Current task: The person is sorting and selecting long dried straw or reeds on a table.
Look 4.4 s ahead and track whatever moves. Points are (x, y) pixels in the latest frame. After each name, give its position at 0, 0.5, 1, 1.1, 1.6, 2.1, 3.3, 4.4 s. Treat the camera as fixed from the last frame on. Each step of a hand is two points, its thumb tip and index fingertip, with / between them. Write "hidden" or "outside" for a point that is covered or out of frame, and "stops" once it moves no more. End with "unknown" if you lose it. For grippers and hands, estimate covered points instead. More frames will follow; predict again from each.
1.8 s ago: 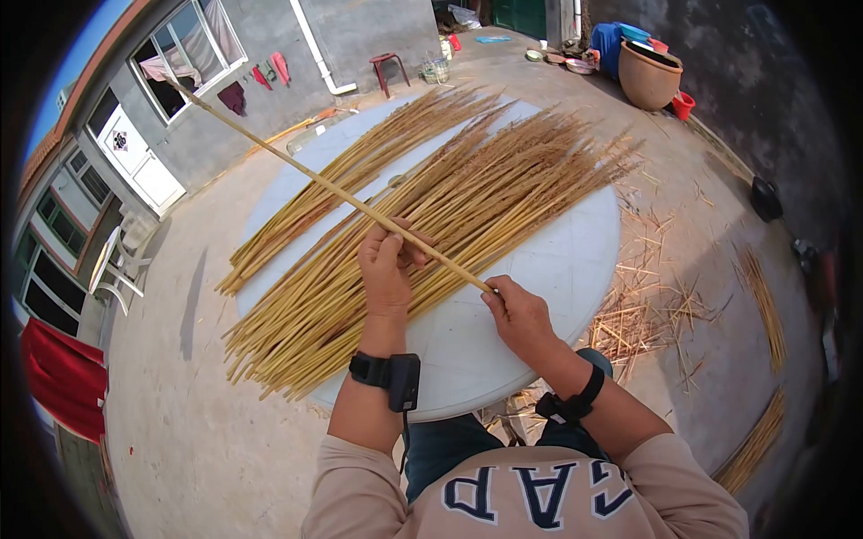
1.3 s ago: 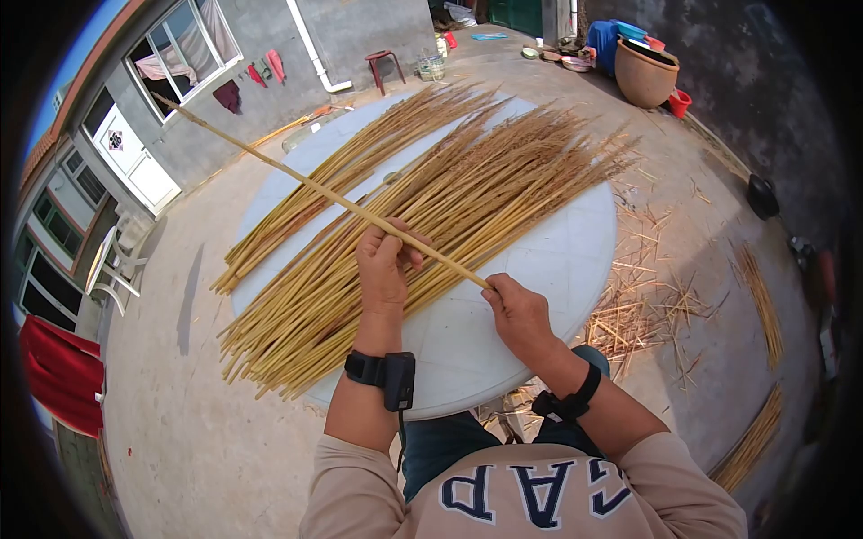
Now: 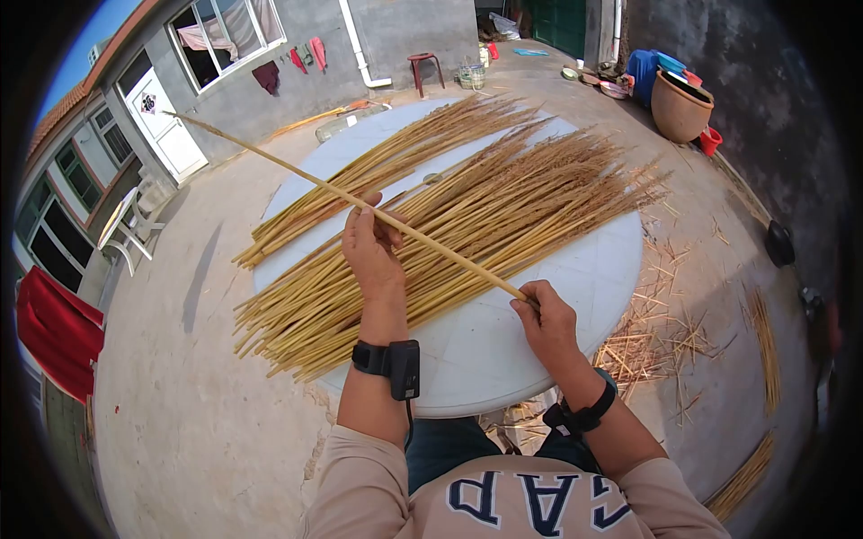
long yellow reed stalk: (357, 202) (366, 212) (361, 203) (360, 195) (371, 169) (441, 148) (538, 118) (513, 144)
long pale reed husk strip: hidden hidden hidden hidden (375, 216) (414, 220) (501, 188) (599, 145)
left hand: (363, 205)/(378, 197) (371, 218)/(383, 208) (380, 220)/(390, 205) (382, 218)/(390, 207) (389, 217)/(394, 205) (418, 215)/(417, 214) (479, 247)/(469, 225) (534, 257)/(535, 264)
right hand: (517, 301)/(525, 297) (522, 300)/(529, 298) (525, 297)/(524, 307) (526, 296)/(524, 309) (525, 292)/(526, 301) (537, 280)/(537, 294) (567, 269)/(549, 282) (557, 263)/(553, 246)

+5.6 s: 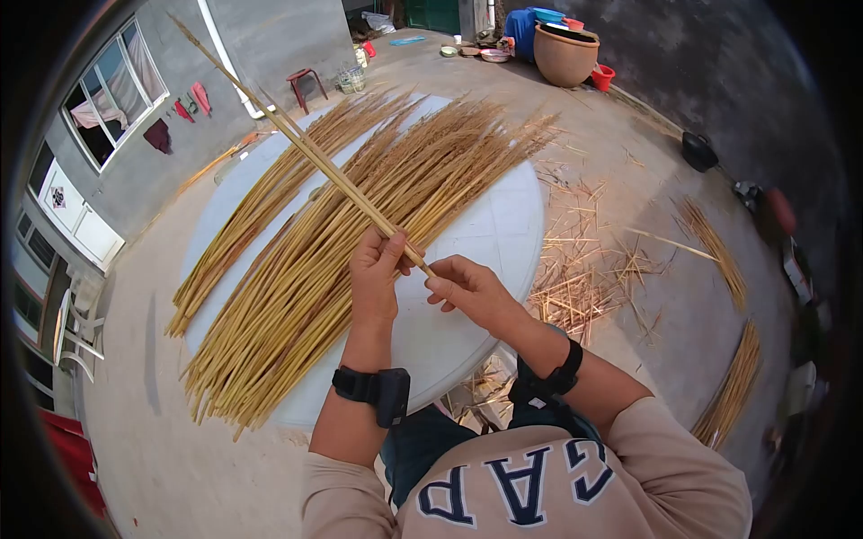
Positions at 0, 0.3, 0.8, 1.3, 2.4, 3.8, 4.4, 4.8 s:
long yellow reed stalk: (313, 155) (306, 139) (310, 127) (297, 148) (395, 138) (298, 173) (345, 149) (419, 122)
brown-streaked reed husk strip: hidden (324, 165) (317, 177) (323, 189) (288, 254) hidden hidden hidden
thin pale reed husk strip: hidden hidden hidden hidden hidden hidden (311, 192) (425, 195)
left hand: (397, 232)/(404, 234) (403, 232)/(408, 227) (401, 238)/(410, 226) (390, 240)/(396, 237) (409, 245)/(417, 245) (356, 218)/(363, 219) (353, 217)/(364, 221) (400, 241)/(408, 249)
right hand: (439, 273)/(434, 271) (422, 266)/(430, 270) (431, 267)/(431, 281) (429, 267)/(430, 276) (445, 247)/(440, 265) (423, 274)/(430, 276) (438, 257)/(437, 275) (459, 242)/(453, 260)

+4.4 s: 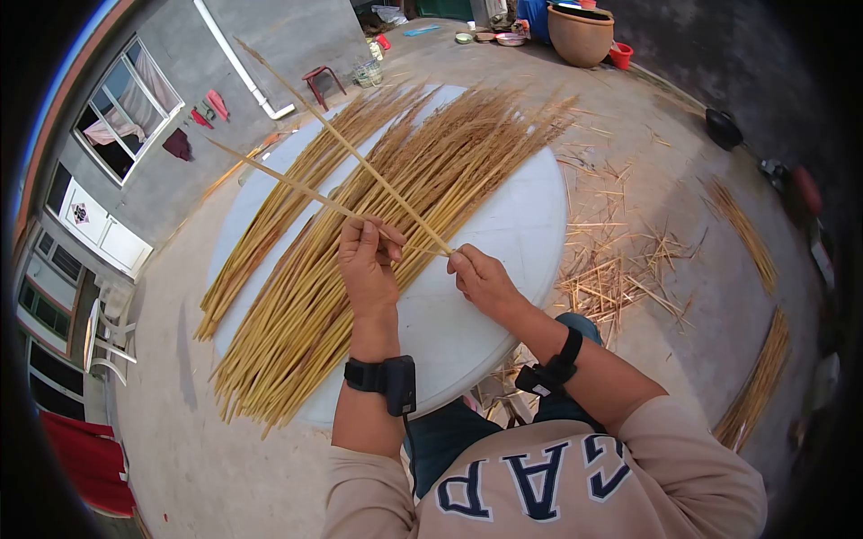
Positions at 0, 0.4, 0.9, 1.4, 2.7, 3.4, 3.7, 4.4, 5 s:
long yellow reed stalk: (353, 151) (426, 117) (319, 157) (294, 157) (278, 176) (298, 168) (328, 179) (378, 170) (343, 166)
thin pale reed husk strip: (321, 198) (435, 194) hidden hidden hidden hidden hidden hidden hidden
left hand: (365, 220)/(376, 223) (411, 243)/(421, 250) (406, 222)/(413, 220) (403, 224)/(404, 219) (373, 221)/(389, 222) (366, 223)/(394, 229) (364, 220)/(385, 224) (384, 218)/(406, 224) (363, 224)/(376, 203)
right hand: (455, 254)/(455, 273) (476, 239)/(470, 257) (448, 264)/(444, 282) (448, 267)/(443, 278) (449, 263)/(455, 271) (436, 283)/(450, 285) (432, 291)/(452, 289) (426, 317)/(439, 309) (477, 252)/(477, 258)

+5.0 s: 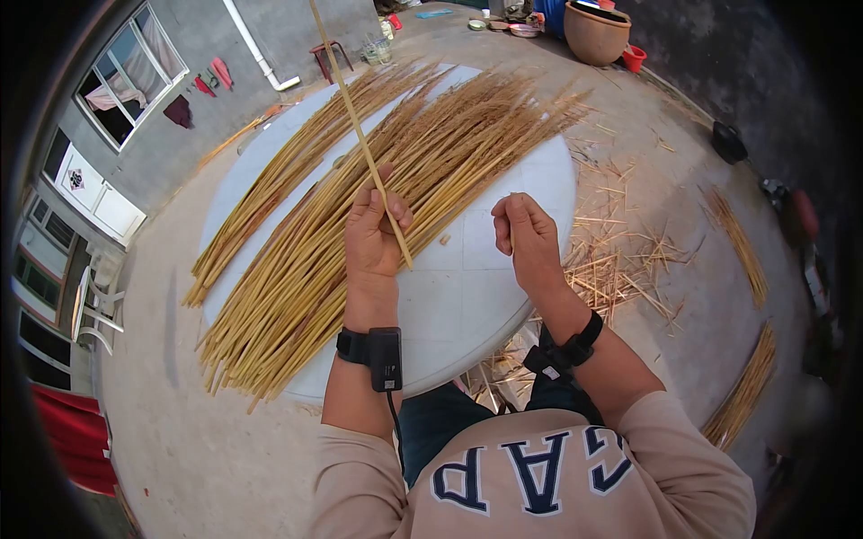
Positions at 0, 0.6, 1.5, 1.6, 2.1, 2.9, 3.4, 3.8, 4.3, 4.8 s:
long yellow reed stalk: (357, 128) (338, 107) (415, 60) (372, 74) (335, 193) hidden hidden hidden hidden hidden
reed stalk with brown husk: hidden hidden hidden hidden hidden hidden (298, 170) (301, 169) (283, 182) (268, 181)
left hand: (373, 188)/(388, 169) (379, 189)/(391, 170) (387, 195)/(399, 185) (346, 213)/(358, 201) (223, 334)/(222, 326) (190, 334)/(182, 323) (235, 261)/(231, 250) (243, 261)/(237, 252) (206, 250)/(204, 249) (193, 244)/(196, 238)
right hand: (490, 226)/(488, 233) (445, 256)/(433, 241) (482, 259)/(479, 240) (486, 255)/(483, 240) (485, 260)/(484, 253) stops

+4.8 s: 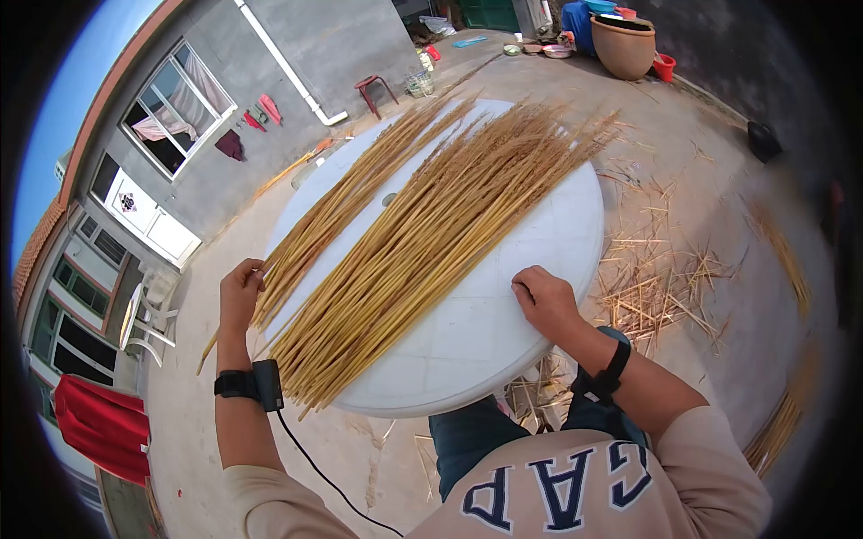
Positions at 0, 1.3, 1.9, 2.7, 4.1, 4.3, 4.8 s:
reed stalk with brown husk: (324, 220) (388, 186) (401, 187) (408, 188) (416, 162) (401, 175) (400, 175)
left hand: (257, 272)/(260, 267) (429, 236)/(429, 224) (437, 245)/(435, 226) (438, 233)/(454, 228) (438, 234)/(451, 233) (469, 240)/(475, 243) (480, 247)/(483, 256)
right hand: (519, 287)/(520, 284) (481, 291)/(481, 296) (491, 285)/(489, 287) (486, 277)/(474, 290) (506, 273)/(501, 284) (499, 282)/(501, 288) (505, 279)/(504, 280)

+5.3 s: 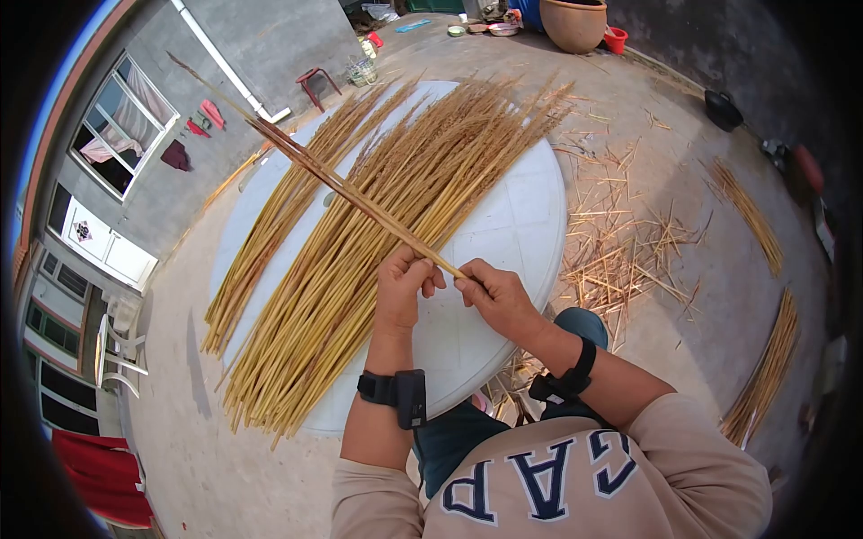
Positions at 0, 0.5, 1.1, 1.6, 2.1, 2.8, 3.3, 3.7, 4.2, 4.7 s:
reed stalk with brown husk: (333, 179) (328, 183) (332, 170) (326, 165) (336, 157) (313, 180) (349, 156) (337, 154) (328, 166) (396, 141)
left hand: (425, 259)/(434, 261) (425, 265)/(437, 261) (432, 250)/(435, 251) (429, 253)/(434, 254) (440, 261)/(445, 252) (442, 267)/(448, 259) (444, 251)/(442, 251) (436, 252)/(441, 252) (434, 253)/(437, 253) (441, 255)/(442, 253)
right hand: (460, 282)/(462, 281) (463, 278)/(460, 289) (463, 277)/(460, 283) (467, 272)/(462, 285) (465, 274)/(464, 283) (474, 267)/(468, 288) (470, 272)/(465, 283) (470, 271)/(465, 284) (470, 268)/(466, 280) (489, 253)/(480, 264)

